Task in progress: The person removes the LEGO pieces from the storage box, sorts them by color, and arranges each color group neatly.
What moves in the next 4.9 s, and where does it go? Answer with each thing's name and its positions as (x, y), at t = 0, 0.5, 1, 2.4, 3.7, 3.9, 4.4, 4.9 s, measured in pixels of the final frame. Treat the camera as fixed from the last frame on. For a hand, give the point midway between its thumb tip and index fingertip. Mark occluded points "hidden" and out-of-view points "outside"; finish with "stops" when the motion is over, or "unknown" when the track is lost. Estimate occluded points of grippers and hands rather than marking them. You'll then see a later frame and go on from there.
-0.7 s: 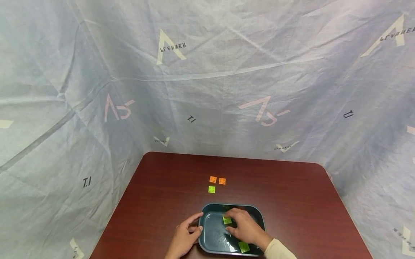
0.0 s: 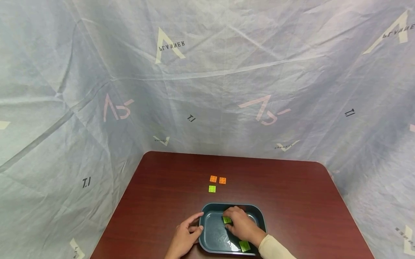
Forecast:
green square LEGO piece: (227, 219) (228, 223) (228, 223) (229, 210) (224, 187) (223, 185) (222, 184) (223, 187)
right hand: (224, 223) (225, 224) (225, 224) (227, 212) (222, 189) (221, 187) (220, 185) (222, 189)

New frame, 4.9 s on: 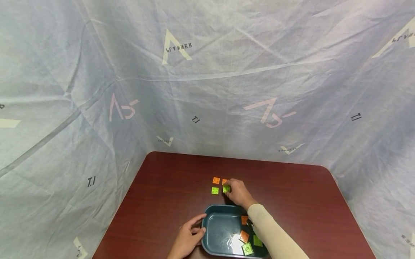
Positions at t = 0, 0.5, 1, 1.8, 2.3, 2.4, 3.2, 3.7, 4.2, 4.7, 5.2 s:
right hand: (225, 190) (224, 191) (223, 191) (228, 189) (231, 188) (231, 188) (238, 205) (241, 218) (241, 227) (240, 229) (239, 234)

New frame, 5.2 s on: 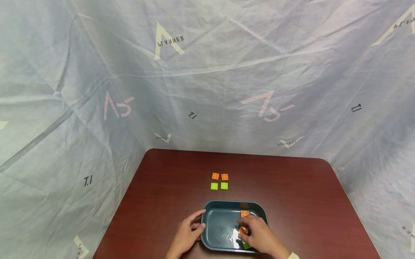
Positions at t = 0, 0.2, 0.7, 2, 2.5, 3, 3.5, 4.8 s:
orange square LEGO piece: (244, 230) (243, 230) (243, 231) (242, 230) (241, 229) (242, 224) (244, 215) (241, 190)
right hand: (238, 230) (238, 231) (238, 232) (240, 234) (239, 232) (240, 226) (242, 217) (239, 192)

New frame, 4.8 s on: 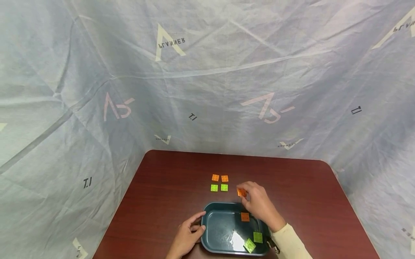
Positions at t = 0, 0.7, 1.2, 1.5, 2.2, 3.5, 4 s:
orange square LEGO piece: (242, 192) (240, 187) (237, 182) (237, 181) stops
right hand: (239, 194) (237, 188) (235, 184) (236, 182) (235, 181) stops

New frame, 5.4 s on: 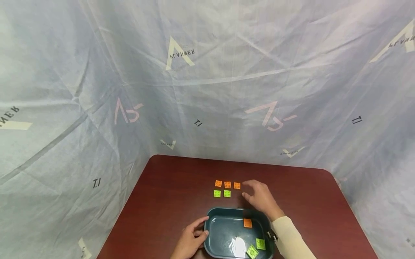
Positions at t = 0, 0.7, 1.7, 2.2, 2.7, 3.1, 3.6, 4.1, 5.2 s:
orange square LEGO piece: (248, 223) (248, 223) (248, 223) (247, 225) (244, 227) (244, 226) (246, 220) (246, 214) (246, 191)
right hand: (244, 190) (246, 207) (246, 223) (242, 228) (242, 230) (241, 228) (243, 222) (243, 216) (244, 193)

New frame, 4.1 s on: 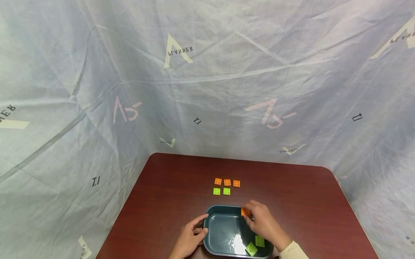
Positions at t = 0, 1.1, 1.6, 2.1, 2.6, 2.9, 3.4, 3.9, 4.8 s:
orange square LEGO piece: (246, 212) (245, 189) (245, 185) (246, 182) (247, 182) stops
right hand: (243, 213) (244, 191) (244, 186) (245, 182) (246, 183) (246, 184) (245, 184) (245, 185) (246, 180)

